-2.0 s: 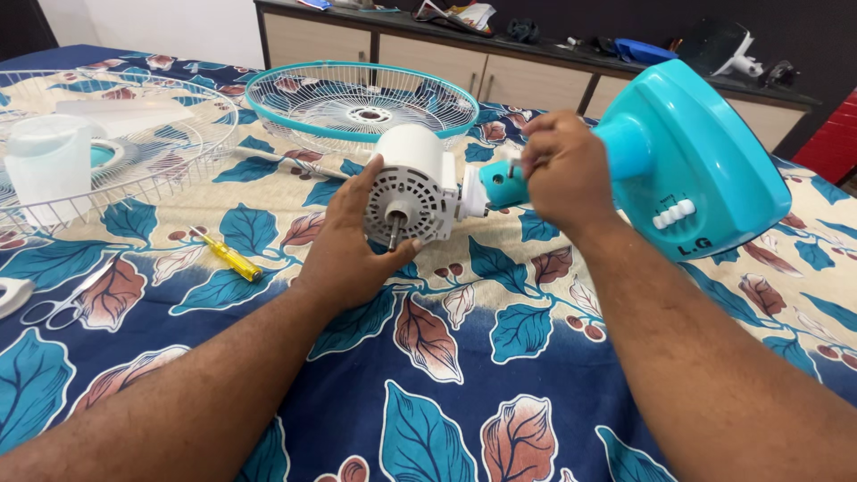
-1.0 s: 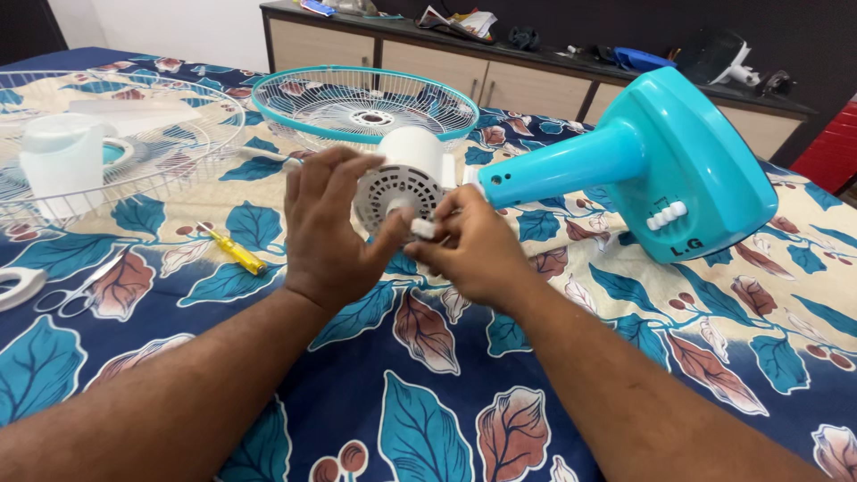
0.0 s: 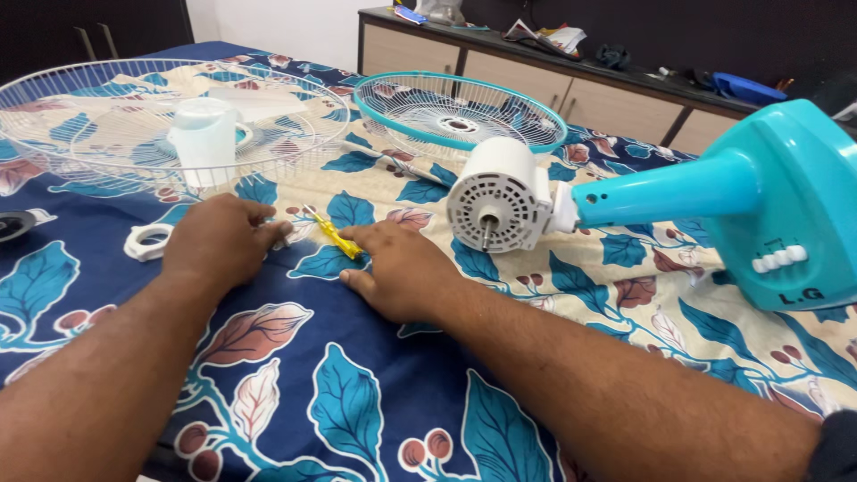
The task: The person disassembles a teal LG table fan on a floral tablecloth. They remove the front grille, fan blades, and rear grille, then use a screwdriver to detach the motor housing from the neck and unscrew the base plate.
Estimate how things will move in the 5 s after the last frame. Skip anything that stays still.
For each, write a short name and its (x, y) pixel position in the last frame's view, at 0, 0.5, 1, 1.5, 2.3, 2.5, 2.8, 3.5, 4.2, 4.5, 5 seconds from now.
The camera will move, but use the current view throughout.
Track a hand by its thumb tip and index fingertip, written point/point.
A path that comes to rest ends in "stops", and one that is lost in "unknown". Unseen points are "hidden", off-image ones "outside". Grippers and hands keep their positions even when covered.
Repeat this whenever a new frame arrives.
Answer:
teal fan stand with base: (777, 201) (777, 201) (777, 201) (777, 201) (796, 189) (789, 207) (788, 205) stops
yellow screwdriver: (336, 237) (358, 234) (406, 218) (827, 202) outside outside outside (631, 143) (611, 133) (598, 135) (597, 139)
left hand: (286, 225)/(268, 216) (259, 219)/(266, 207) (297, 202)/(289, 193) (489, 207)/(464, 141) (504, 204)/(491, 155) (505, 212)/(491, 160) (511, 209)/(483, 153) (570, 208)/(573, 216) (549, 187)/(568, 197) stops
right hand: (340, 277)/(338, 227) (358, 256)/(361, 243) (389, 226)/(403, 204) (812, 188)/(835, 191) (818, 247)/outside (806, 266)/outside outside (633, 134)/(652, 127) (596, 134)/(622, 93) (585, 114)/(591, 92) (595, 118)/(606, 93)

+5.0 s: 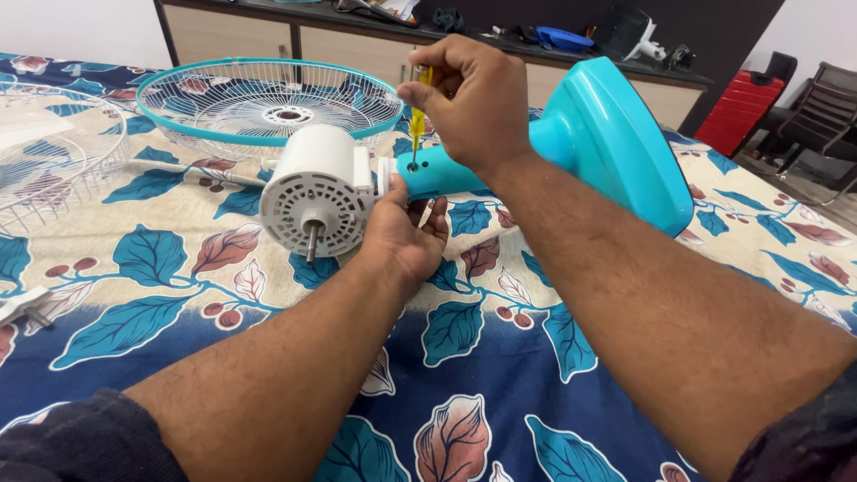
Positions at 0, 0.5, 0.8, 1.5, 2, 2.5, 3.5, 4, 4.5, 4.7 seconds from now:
yellow screwdriver: (419, 114) (423, 114) (422, 111) (426, 110) (417, 111) (437, 112) (427, 112) (426, 108) stops
right hand: (406, 92)/(410, 62) (416, 80)/(410, 55) (412, 91)/(422, 53) (417, 84)/(421, 46) (404, 90)/(414, 64) (427, 88)/(442, 63) (410, 103)/(425, 76) (418, 94)/(422, 53) (415, 83)/(424, 50) (426, 82)/(424, 46)

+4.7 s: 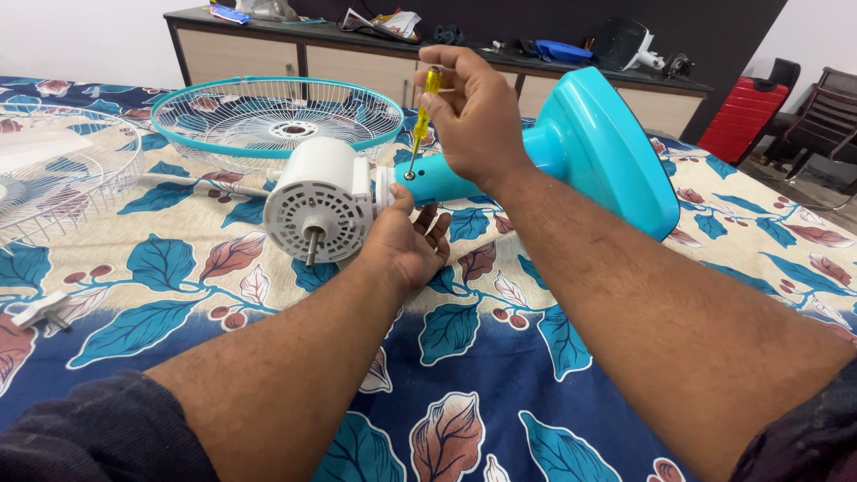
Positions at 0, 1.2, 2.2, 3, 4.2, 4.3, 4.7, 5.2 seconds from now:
yellow screwdriver: (423, 118) (421, 123) hidden hidden hidden hidden (478, 256) (357, 299)
metal bolt: (410, 175) (409, 177) (409, 179) (411, 178) hidden hidden (459, 277) (334, 296)
left hand: (398, 180)/(422, 195) (389, 172)/(419, 189) (386, 176)/(418, 189) (386, 179)/(424, 188) (427, 272)/(424, 269) (417, 274)/(423, 267) (425, 274)/(434, 273) (314, 298)/(326, 282)
right hand: (422, 96)/(419, 63) (412, 106)/(413, 72) (441, 162)/(431, 149) (416, 190)/(417, 175) (467, 258)/(476, 258) (468, 260)/(475, 260) (462, 263)/(471, 262) (334, 309)/(348, 315)

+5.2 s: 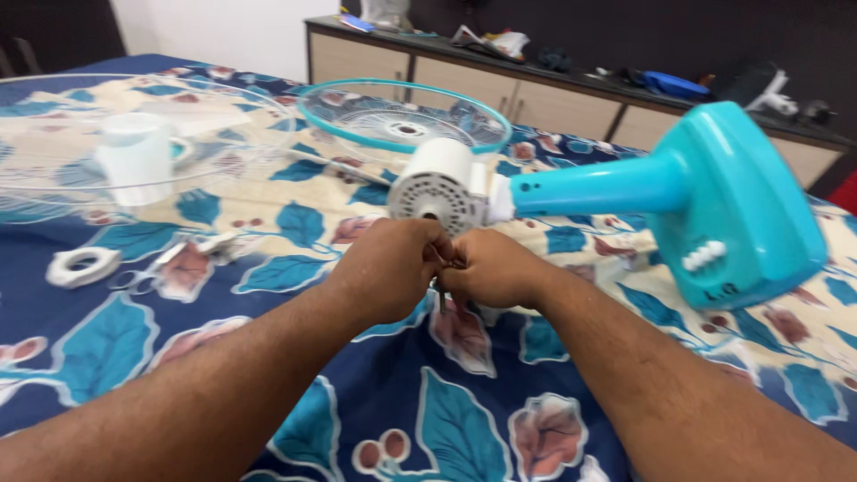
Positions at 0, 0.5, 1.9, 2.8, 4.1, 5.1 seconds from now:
teal fan stand with base: (703, 198) (703, 198) (703, 198) (704, 200) (718, 215) (701, 217)
yellow screwdriver: (462, 279) (328, 300) (265, 291) (236, 293) stops
metal bolt: (439, 274) (245, 243) (186, 276) stops
left hand: (431, 270)/(442, 259) (258, 263)/(257, 243) (167, 242)/(146, 215) (445, 232)/(427, 160) (436, 240)/(432, 165) (451, 244)/(438, 168)
right hand: (442, 284)/(450, 292) (314, 307)/(330, 311) (281, 309)/(284, 259) (601, 181)/(582, 205) (613, 186)/(599, 201) (622, 215)/(654, 220)

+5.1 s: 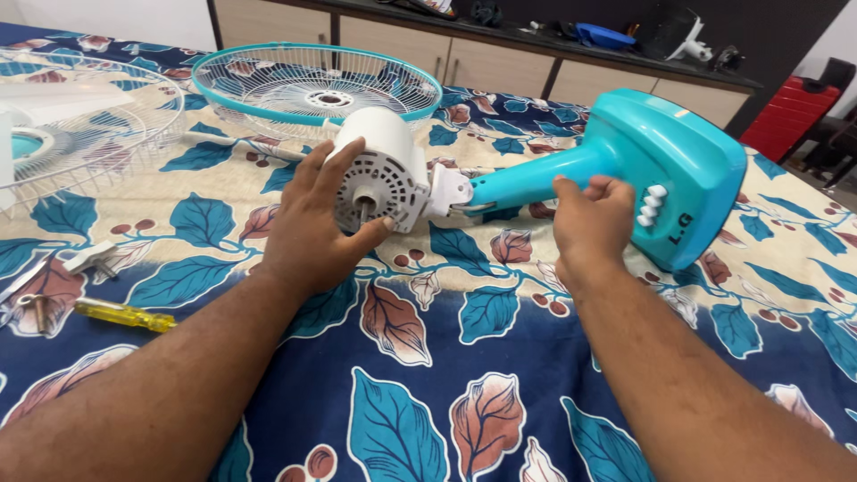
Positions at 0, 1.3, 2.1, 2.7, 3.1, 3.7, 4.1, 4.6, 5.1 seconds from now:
teal fan stand with base: (636, 174) (682, 221) (648, 200) (731, 210) (721, 194) (686, 210) (686, 210) (636, 242) (547, 236)
white fan motor housing: (379, 170) (377, 187) (369, 173) (479, 133) (495, 119) (478, 135) (478, 135) (478, 135) hidden
left hand: (382, 229)/(357, 144) (378, 222)/(324, 186) (374, 205)/(381, 229) (450, 149)/(450, 164) (461, 136)/(448, 150) (502, 175)/(496, 156) (642, 271)/(593, 211) (642, 287)/(611, 234) (467, 181)/(467, 170)
right hand: (560, 179)/(591, 181) (540, 250)/(613, 192) (453, 216)/(461, 168) (528, 183)/(548, 147) (529, 177)/(557, 149) (511, 146)/(535, 116) (681, 78)/(711, 75) (716, 144)/(657, 182) (599, 255)/(700, 234)

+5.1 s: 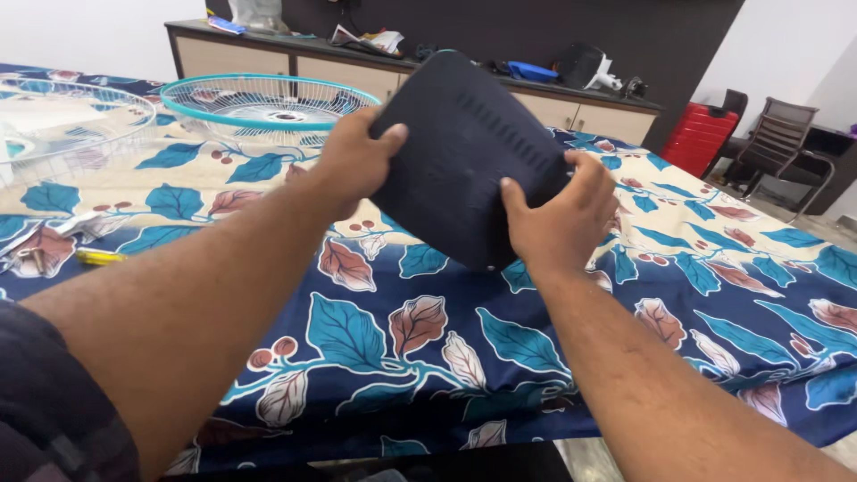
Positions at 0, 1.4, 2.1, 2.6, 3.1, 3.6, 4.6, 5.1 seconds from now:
teal fan stand with base: (466, 161) (441, 168) (434, 173) (434, 173) (424, 163) stops
yellow screwdriver: (100, 257) (167, 249) (371, 247) (387, 231) (428, 269) (432, 267) (438, 268) (446, 261)
left hand: (404, 128)/(405, 123) (185, 259)/(170, 236) (375, 257)/(386, 245) (374, 259)/(371, 245) (410, 287)/(410, 275) (423, 283)/(418, 274) (443, 280)/(416, 272) (446, 263)/(429, 263)
right hand: (510, 182)/(576, 153) (502, 201)/(546, 184) (387, 241)/(385, 251) (484, 190)/(519, 174) (495, 201)/(479, 212) (491, 198)/(477, 210) stops

